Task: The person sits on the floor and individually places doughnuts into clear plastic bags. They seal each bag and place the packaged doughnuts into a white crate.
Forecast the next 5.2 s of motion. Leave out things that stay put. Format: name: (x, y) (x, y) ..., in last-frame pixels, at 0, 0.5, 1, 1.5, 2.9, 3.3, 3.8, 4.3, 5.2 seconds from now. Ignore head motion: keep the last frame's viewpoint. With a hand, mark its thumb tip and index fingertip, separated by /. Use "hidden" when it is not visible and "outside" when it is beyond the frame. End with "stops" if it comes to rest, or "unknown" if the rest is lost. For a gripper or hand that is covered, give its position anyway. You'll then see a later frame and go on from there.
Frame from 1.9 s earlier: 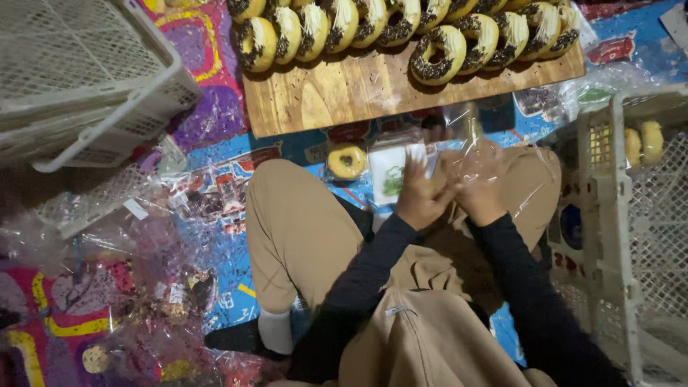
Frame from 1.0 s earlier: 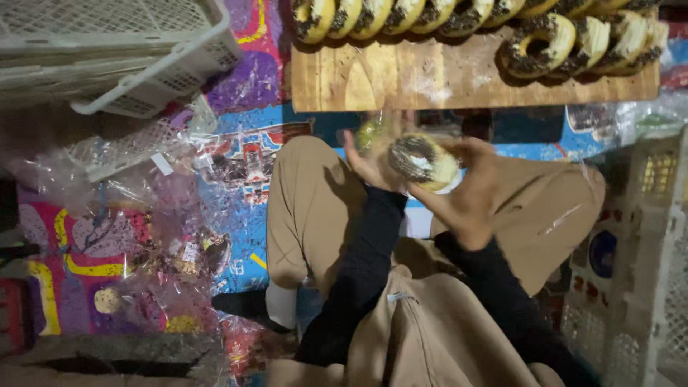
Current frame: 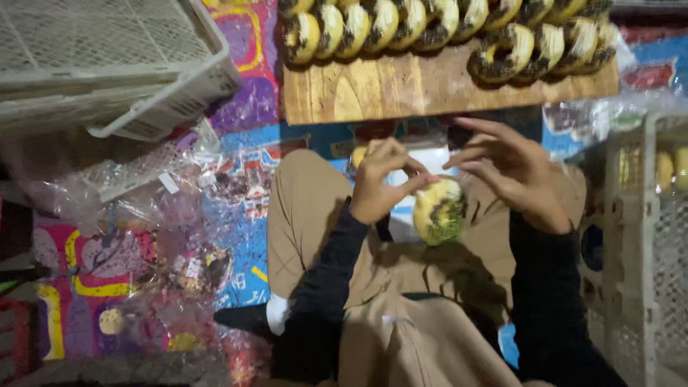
doughnut with cream and chocolate sprinkles: (439, 210) (415, 178) (357, 152) (377, 148) stops
doughnut with cream and chocolate sprinkles: (502, 53) (502, 53) (502, 53) (502, 53) (488, 62) (381, 135) (390, 158) (464, 150) (350, 179)
clear plastic bag with green logo: (439, 213) (415, 181) (357, 152) (376, 148) stops
clear plastic bag with green logo: hidden hidden hidden (416, 175) (361, 133) (376, 141) (389, 158) (450, 156) (348, 185)
left hand: (427, 179)/(422, 170) (415, 199)/(418, 186) (336, 143)/(331, 145) (351, 161)/(342, 167) (328, 126)/(343, 120) (350, 143)/(356, 121) (383, 167)/(378, 151) (433, 178)/(430, 166) (330, 191)/(325, 193)
right hand: (456, 170)/(450, 127) (435, 197)/(436, 185) (381, 150)/(384, 149) (416, 164)/(421, 155) (476, 105)/(500, 37) (383, 172)/(412, 104) (417, 160)/(452, 116) (472, 171)/(462, 143) (371, 185)/(373, 188)

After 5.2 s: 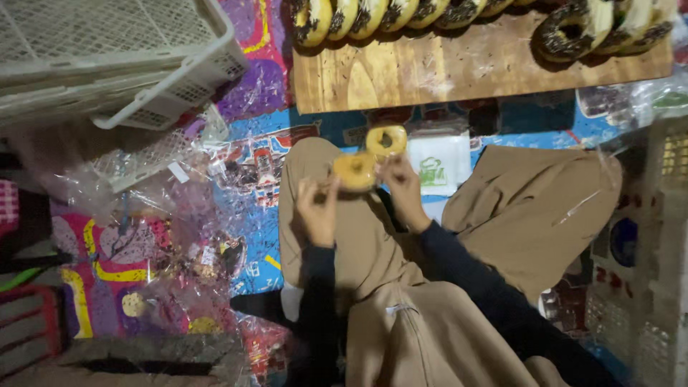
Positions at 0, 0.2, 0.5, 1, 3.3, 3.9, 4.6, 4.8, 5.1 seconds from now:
doughnut with cream and chocolate sprinkles: (386, 141) (386, 141) (377, 155) (364, 179) hidden hidden hidden hidden hidden
doughnut with cream and chocolate sprinkles: (356, 171) (362, 194) (383, 141) (362, 158) hidden hidden hidden hidden hidden
clear plastic bag with green logo: (386, 141) (386, 141) (377, 155) (363, 179) hidden hidden hidden hidden hidden
clear plastic bag with green logo: (356, 173) (361, 195) (383, 140) (359, 156) hidden hidden hidden hidden hidden
clear plastic bag with green logo: (437, 161) (437, 161) (437, 161) (437, 161) (437, 161) (428, 159) (495, 127) (473, 121) (371, 105)
left hand: (337, 181)/(331, 182) (352, 201)/(341, 208) (379, 135)/(354, 128) (376, 217)/(329, 161) (291, 180)/(284, 167) (315, 200)/(310, 184) (498, 171)/(505, 143) (453, 120)/(432, 92) (348, 92)/(358, 88)
right hand: (379, 172)/(381, 176) (380, 197)/(387, 210) (391, 138)/(416, 132) (371, 218)/(385, 148) (366, 229)/(360, 217) (430, 153)/(436, 147) (485, 164)/(484, 138) (455, 168)/(457, 124) (551, 71)/outside

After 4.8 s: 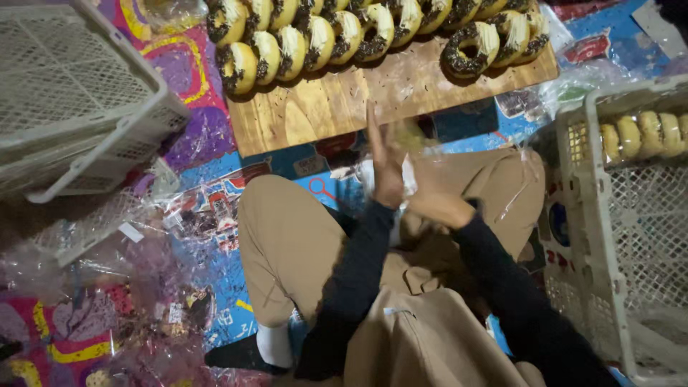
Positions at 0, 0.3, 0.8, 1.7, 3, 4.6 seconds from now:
doughnut with cream and chocolate sprinkles: (470, 49) (474, 52) (369, 164) (417, 252) (311, 196) hidden
clear plastic bag with green logo: (409, 142) (314, 138) (345, 154) (416, 248) (311, 198) hidden
clear plastic bag with green logo: (387, 181) (387, 181) (387, 181) (387, 181) (387, 181) (321, 144)
left hand: (392, 143)/(370, 118) (292, 126)/(301, 121) (300, 148)/(311, 113) (405, 197)/(408, 186) (293, 204)/(281, 208) (294, 138)/(309, 130)
right hand: (404, 185)/(398, 144) (473, 86)/(477, 10) (365, 190)/(404, 120) (425, 220)/(415, 158) (341, 190)/(346, 196) (502, 73)/(512, 15)

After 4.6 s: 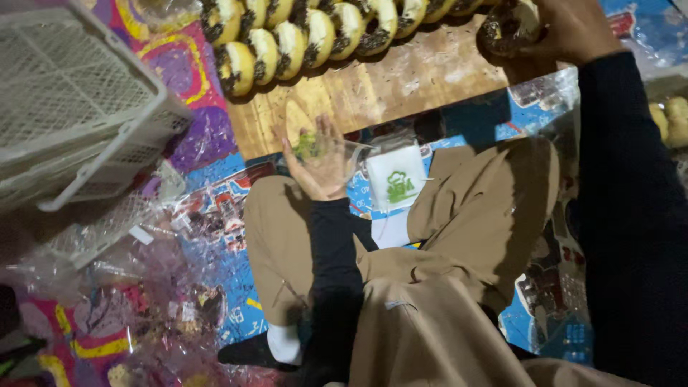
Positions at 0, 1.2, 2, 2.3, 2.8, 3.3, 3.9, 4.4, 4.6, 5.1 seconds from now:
doughnut with cream and chocolate sprinkles: (509, 29) (338, 178) (389, 180) (419, 255) (408, 221) (315, 172) (332, 158) stops
doughnut with cream and chocolate sprinkles: (538, 28) (538, 28) (538, 28) (538, 28) (538, 28) (538, 28) (538, 28) (538, 28) (538, 28) (470, 65)
clear plastic bag with green logo: (315, 146) (334, 166) (390, 175) (418, 251) (406, 223) (315, 171) (332, 158) stops
clear plastic bag with green logo: (396, 178) hidden hidden hidden hidden hidden (384, 174) (452, 142) (407, 138) (327, 142)
left hand: (287, 141)/(303, 131) (314, 180)/(332, 120) (357, 178)/(358, 158) (401, 196)/(397, 191) (395, 239)/(392, 227) (283, 167)/(283, 167) (315, 153)/(303, 149) (458, 183)/(466, 165) (388, 133)/(378, 114) (289, 144)/(310, 128)
right hand: (509, 62)/outside (354, 199)/(398, 140) (399, 188)/(442, 127) (424, 215)/(419, 154) (436, 194)/(437, 187) (344, 158)/(346, 159) (387, 159)/(389, 152) (439, 178)/(438, 163) (447, 142)/(450, 112) (455, 105)/(498, 29)

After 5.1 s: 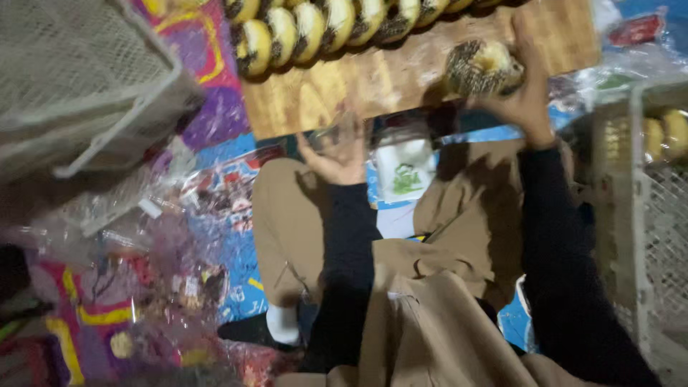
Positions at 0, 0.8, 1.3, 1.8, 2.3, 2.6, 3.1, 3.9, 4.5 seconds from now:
doughnut with cream and chocolate sprinkles: (483, 70) (352, 182) (343, 153) (408, 251) (347, 216) (329, 196) (337, 182) (343, 166) (343, 166)
doughnut with cream and chocolate sprinkles: (252, 47) (252, 47) (252, 47) (252, 47) (252, 47) (252, 47) (252, 47) (252, 47) (272, 87)
clear plastic bag with green logo: (335, 140) (334, 177) (333, 154) (405, 258) (343, 223) (328, 194) (337, 182) (342, 167) (342, 167)
clear plastic bag with green logo: (404, 169) (404, 169) (404, 169) (404, 169) (404, 169) (404, 169) (404, 169) (437, 162) (212, 170)
left hand: (298, 140)/(319, 125) (316, 163)/(318, 124) (349, 162)/(364, 140) (401, 202)/(387, 195) (350, 226)/(349, 218) (305, 147)/(303, 148) (319, 181)/(311, 189) (445, 186)/(453, 167) (181, 179)/(200, 160)
right hand: (466, 110)/(513, 35) (360, 203)/(395, 135) (375, 203)/(414, 141) (426, 203)/(423, 145) (452, 164)/(448, 146) (371, 177)/(368, 150) (380, 181)/(383, 174) (433, 190)/(427, 174) unknown

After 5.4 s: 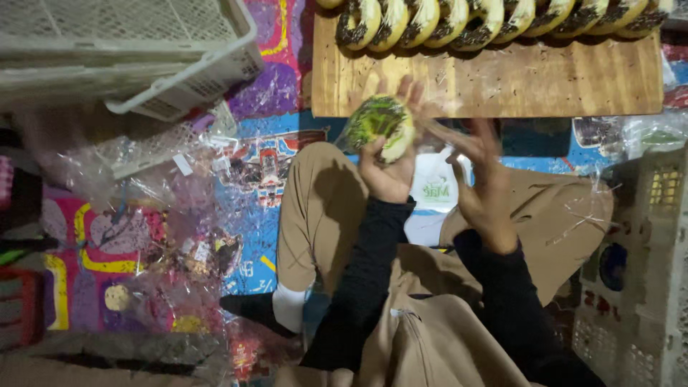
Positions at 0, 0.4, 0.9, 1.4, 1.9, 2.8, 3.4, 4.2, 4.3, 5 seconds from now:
doughnut with cream and chocolate sprinkles: (382, 128) (473, 242) (567, 189) (534, 197) (466, 204) (441, 208) (409, 207) (335, 202) (333, 197) (342, 188)
clear plastic bag with green logo: (376, 126) (461, 235) (523, 188) (474, 192) (443, 203) (424, 207) (401, 206) (338, 207) (336, 202) (343, 196)
left hand: (390, 148)/(391, 105) (454, 176)/(462, 162) (480, 204)/(494, 185) (433, 177)/(427, 172) (415, 154)/(408, 153) (392, 157)/(387, 160) (372, 154)/(368, 158) (317, 208)/(316, 217) (317, 210)/(315, 215) (328, 219)/(326, 220)
right hand: (436, 161)/(476, 113) (470, 196)/(471, 133) (481, 214)/(495, 203) (538, 185)/(539, 156) (508, 135)/(497, 138) (512, 179)/(520, 158) (468, 187)/(460, 147) (379, 197)/(377, 204) (379, 195)/(375, 197) (373, 221)/(370, 211)

